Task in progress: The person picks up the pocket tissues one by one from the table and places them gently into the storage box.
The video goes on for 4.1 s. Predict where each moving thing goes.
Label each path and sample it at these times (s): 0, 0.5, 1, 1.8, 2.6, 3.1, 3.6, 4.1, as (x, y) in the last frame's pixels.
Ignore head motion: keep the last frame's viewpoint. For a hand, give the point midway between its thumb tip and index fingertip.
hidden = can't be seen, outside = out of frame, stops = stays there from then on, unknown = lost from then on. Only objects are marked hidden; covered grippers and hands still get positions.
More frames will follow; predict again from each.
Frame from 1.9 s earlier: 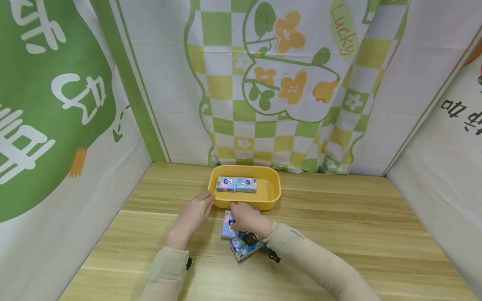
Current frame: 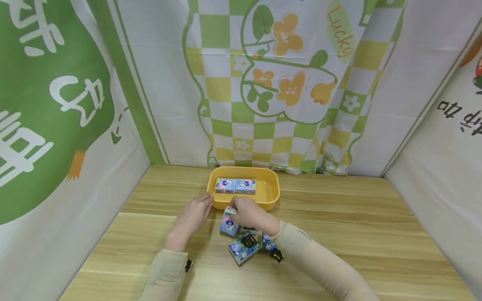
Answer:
light blue pocket tissue pack: (230, 222) (230, 216) (232, 208) (238, 192) (250, 182) (256, 180) (261, 179) (263, 180)
right hand: (223, 211) (225, 206) (228, 198) (237, 181) (249, 174) (254, 173) (261, 174) (265, 177)

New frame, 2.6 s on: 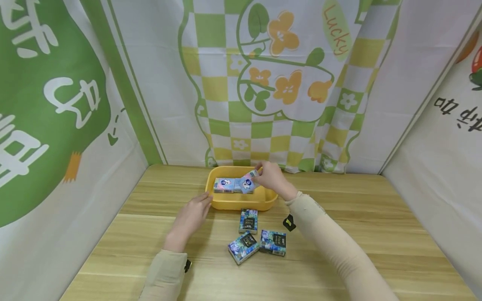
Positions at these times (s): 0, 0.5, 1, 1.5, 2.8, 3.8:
light blue pocket tissue pack: (249, 181) (254, 179) (259, 179) (262, 179) (261, 182) (261, 183)
right hand: (247, 174) (253, 172) (259, 174) stops

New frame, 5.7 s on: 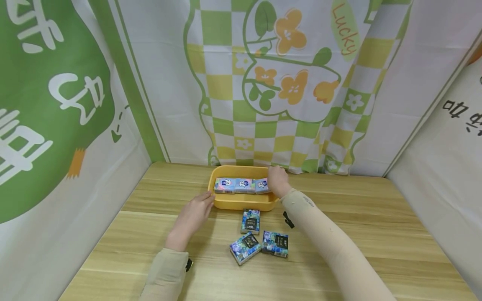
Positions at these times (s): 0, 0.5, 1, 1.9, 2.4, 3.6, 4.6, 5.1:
right hand: (265, 176) (264, 178) (263, 179) (263, 182) (263, 183) (265, 182) (266, 188) (268, 196)

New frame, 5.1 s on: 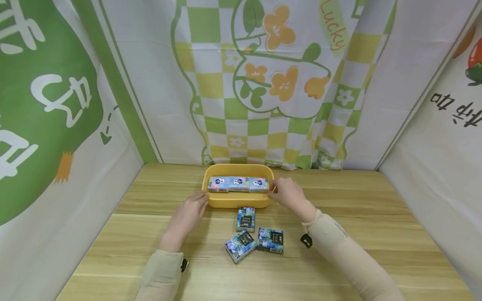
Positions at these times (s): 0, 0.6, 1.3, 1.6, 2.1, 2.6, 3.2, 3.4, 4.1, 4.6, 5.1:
right hand: (262, 194) (265, 202) (270, 213) (272, 219) (269, 229) (269, 235) (269, 237) (269, 237) (269, 237) (269, 237) (269, 233)

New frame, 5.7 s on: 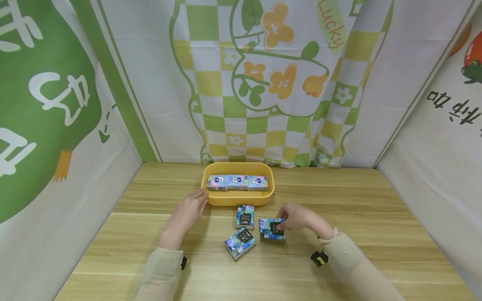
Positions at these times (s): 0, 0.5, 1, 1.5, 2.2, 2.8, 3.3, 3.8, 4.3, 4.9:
dark blue floral tissue pack: (272, 229) (274, 216) (271, 209) (266, 202) (256, 191) (248, 186) (241, 186) (237, 186) (233, 188) (228, 189)
right hand: (271, 223) (273, 211) (269, 204) (264, 197) (254, 186) (247, 184) (238, 185) (234, 184) (230, 185) (225, 187)

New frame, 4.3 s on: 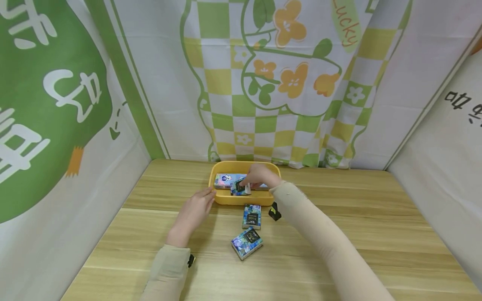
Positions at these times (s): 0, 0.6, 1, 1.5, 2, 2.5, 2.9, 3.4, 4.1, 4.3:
dark blue floral tissue pack: (240, 187) (235, 188) (232, 189) (227, 190) stops
right hand: (238, 185) (232, 186) (230, 187) (226, 188) (224, 188) (225, 189) stops

